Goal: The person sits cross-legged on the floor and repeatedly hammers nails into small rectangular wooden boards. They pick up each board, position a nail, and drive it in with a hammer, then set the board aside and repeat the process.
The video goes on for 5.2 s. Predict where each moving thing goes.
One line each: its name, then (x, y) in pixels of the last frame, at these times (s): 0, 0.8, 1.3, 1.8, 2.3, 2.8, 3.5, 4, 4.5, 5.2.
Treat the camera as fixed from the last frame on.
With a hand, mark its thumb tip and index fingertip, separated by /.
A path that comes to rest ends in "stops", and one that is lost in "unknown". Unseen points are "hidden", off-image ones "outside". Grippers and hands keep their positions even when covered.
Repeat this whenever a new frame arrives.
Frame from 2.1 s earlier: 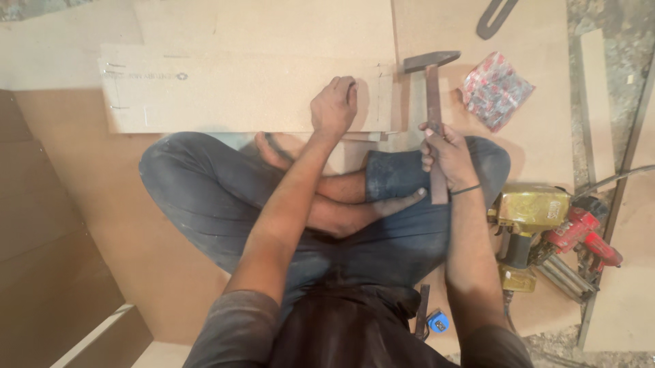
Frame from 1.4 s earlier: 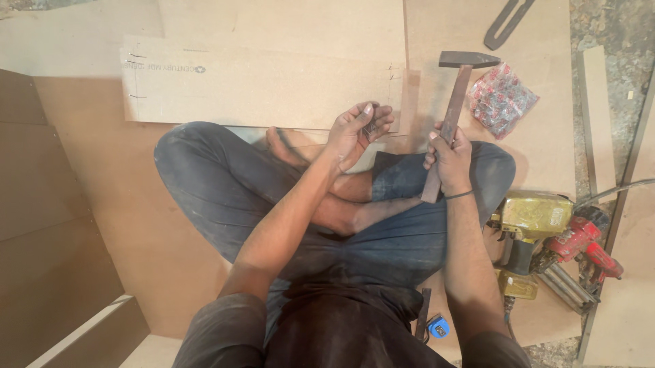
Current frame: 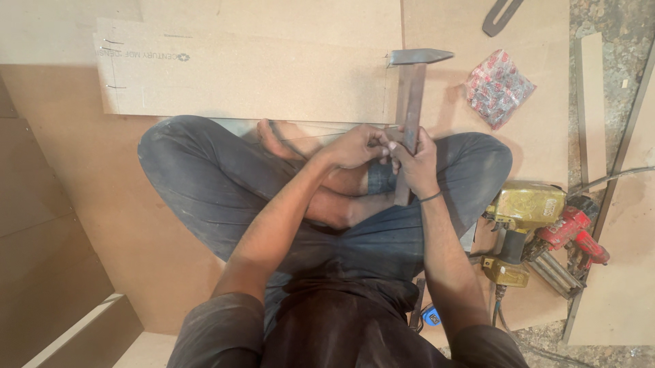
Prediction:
wooden-handled hammer: (413, 107) (444, 79) (458, 68) (454, 66) (454, 64) (474, 60) (414, 85) (424, 84) (417, 111) (422, 85)
handful of small nails: (375, 142) (369, 99) (372, 82) hidden hidden hidden hidden hidden hidden (355, 83)
left hand: (388, 150)/(386, 154) (377, 98)/(380, 96) (380, 80)/(381, 80) (379, 81)/(382, 77) (377, 82)/(381, 77) (380, 85)/(384, 78) (380, 84)/(385, 80) (380, 87)/(384, 82) (378, 87)/(378, 79) (367, 85)/(362, 80)
right hand: (392, 142)/(399, 129) (389, 109)/(400, 97) (394, 98)/(405, 84) (394, 99)/(406, 86) (395, 99)/(406, 85) (404, 113)/(416, 101) (405, 149)/(416, 135) (408, 153)/(420, 136) (406, 159)/(418, 140) (407, 147)/(416, 129)

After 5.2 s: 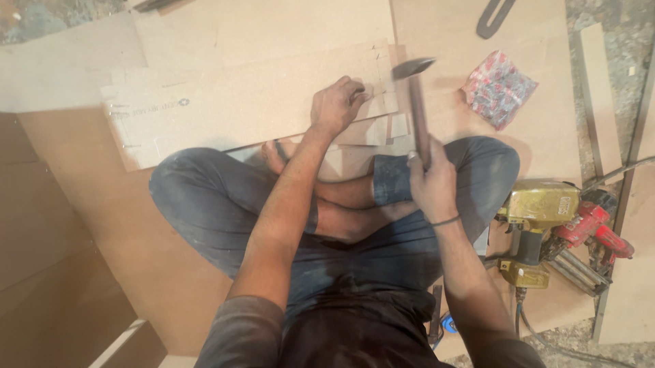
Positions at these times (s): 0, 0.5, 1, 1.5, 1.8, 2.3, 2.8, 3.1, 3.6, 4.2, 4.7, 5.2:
wooden-handled hammer: (419, 110) (415, 121) (404, 120) (425, 119) (429, 125) (426, 114) (423, 103) stops
rectangular MDF board with round logo: (252, 103) (252, 103) (252, 103) (252, 103) (252, 103) (252, 103) (271, 85) (292, 85) (300, 85) outside outside outside
handful of small nails: (355, 95) (355, 94) (355, 94) (356, 93) (356, 103) hidden hidden hidden hidden hidden (327, 84) (330, 88)
left hand: (367, 96)/(362, 92) (367, 95)/(362, 92) (366, 93)/(362, 90) (366, 94)/(361, 92) (365, 105)/(360, 99) (339, 81)/(314, 47) (352, 100)/(349, 90) (324, 109)/(337, 126) (315, 92)/(325, 101) (302, 41)/(318, 51) (341, 66)/(346, 80) (347, 72)/(350, 82)
right hand: (412, 155)/(420, 136) (405, 159)/(417, 141) (400, 159)/(410, 141) (409, 160)/(416, 150) (416, 145)/(413, 140) (422, 106)/(457, 84) (387, 94)/(412, 77) (423, 80)/(425, 64) (460, 100)/(444, 81) outside outside outside

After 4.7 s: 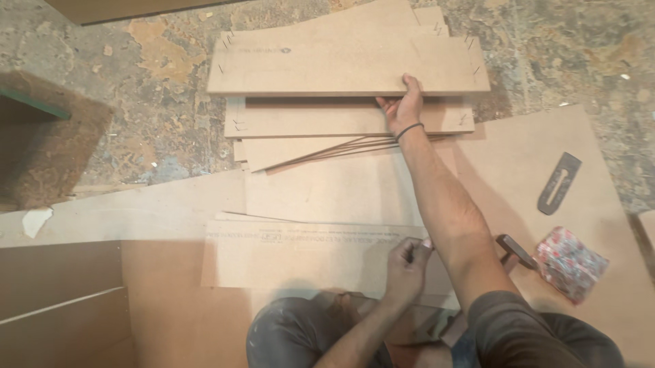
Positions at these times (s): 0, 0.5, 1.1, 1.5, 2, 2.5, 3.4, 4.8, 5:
rectangular MDF board with round logo: (348, 65) (354, 91) (354, 91) (354, 91) hidden hidden hidden hidden hidden
rectangular MDF board with printed text: (325, 258) (325, 258) (325, 258) (340, 253) (336, 251) (332, 256) stops
handful of small nails: (411, 254) (414, 256) (403, 263) (398, 266) (401, 272) (414, 277) (421, 279) (410, 259) hidden
left hand: (428, 241)/(430, 252) (433, 246)/(434, 253) (408, 257)/(414, 256) (395, 262)/(403, 255) (398, 258)/(405, 247) (417, 267)/(421, 254) (417, 264)/(424, 267) (427, 254)/(428, 252) (431, 229)/(431, 226)
right hand: (407, 71)/(403, 69) (409, 99)/(398, 101) (442, 301)/(461, 267) (437, 289)/(461, 256) (446, 280)/(457, 261) (442, 297)/(456, 269) (444, 294)/(460, 277) (479, 281)/(495, 272) (458, 278)/(470, 272)

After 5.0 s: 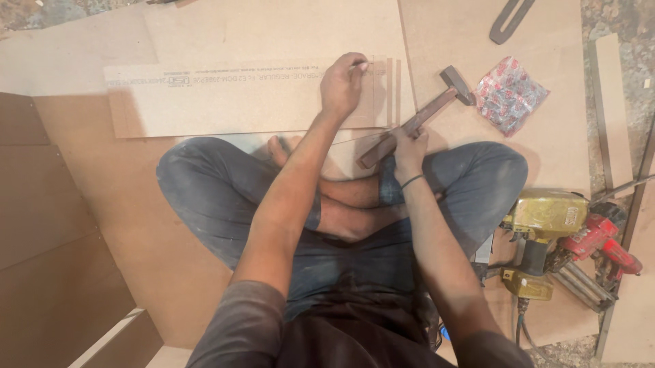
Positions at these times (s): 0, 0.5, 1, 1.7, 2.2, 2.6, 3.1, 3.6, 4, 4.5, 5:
wooden-handled hammer: (423, 116) (423, 116) (423, 116) (450, 105) (402, 83) (404, 84) (396, 87) (409, 87) (407, 72) (396, 85) (398, 99)
left hand: (363, 64)/(364, 62) (365, 58)/(368, 55) (365, 58)/(367, 54) (367, 58)/(371, 53) (368, 58)/(373, 51) (370, 59)/(374, 54) (370, 58)/(373, 53) (351, 67)/(340, 62) (349, 67)/(340, 65) stops
right hand: (397, 125)/(412, 121) (397, 130)/(411, 130) (397, 130)/(413, 129) (416, 134)/(417, 135) (401, 125)/(408, 121) (402, 127)/(410, 120) (400, 130)/(409, 123) (404, 129)/(413, 126) (406, 119)/(415, 110) (398, 124)/(407, 116) (399, 139)/(410, 129)

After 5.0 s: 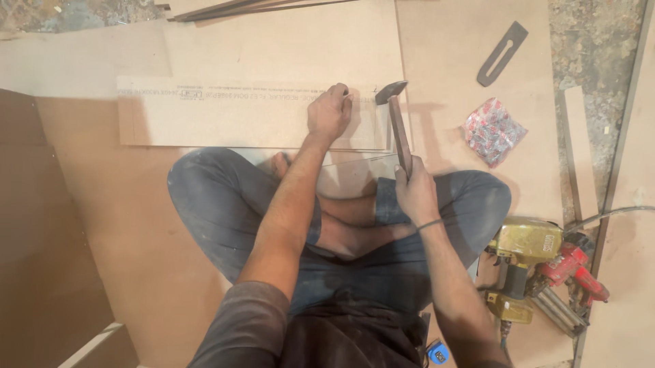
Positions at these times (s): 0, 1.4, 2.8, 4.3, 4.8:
wooden-handled hammer: (398, 129) (438, 154) (438, 153) (439, 147) (425, 141)
left hand: (350, 98)/(346, 93) (366, 171)/(369, 165) (370, 180)/(372, 165) (379, 173)/(378, 168) (391, 165)/(389, 163)
right hand: (397, 165)/(407, 156) (416, 168)/(417, 168) (414, 167)/(418, 167) (408, 168)/(416, 164) (397, 167)/(404, 162)

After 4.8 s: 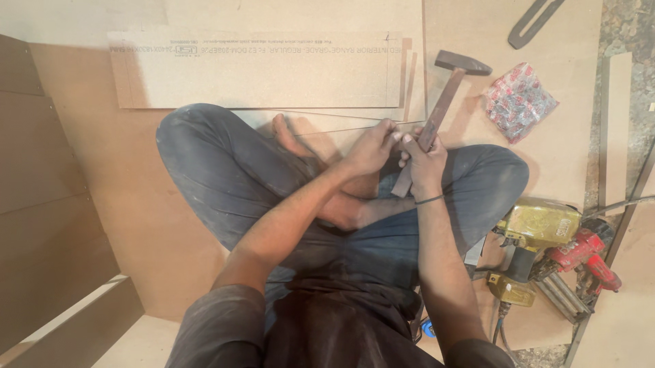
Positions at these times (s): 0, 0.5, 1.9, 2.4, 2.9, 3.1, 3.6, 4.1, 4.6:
wooden-handled hammer: (440, 110) (431, 117) (421, 117) (420, 118) (421, 118) (421, 117) (421, 118) (425, 115) (414, 75)
left hand: (400, 135)/(398, 133) (394, 117)/(397, 114) (378, 43)/(379, 40) (380, 45)/(382, 39) (382, 45)/(384, 40) (382, 44)/(384, 40) (382, 45)/(383, 41) (381, 47)/(385, 40) (383, 49)/(389, 38)
right hand: (406, 138)/(415, 132) (406, 137)/(411, 137) (391, 141)/(399, 138) (391, 142)/(399, 138) (392, 142)/(400, 138) (392, 141)/(400, 138) (392, 141)/(399, 138) (394, 143)/(403, 139) (407, 118)/(416, 111)

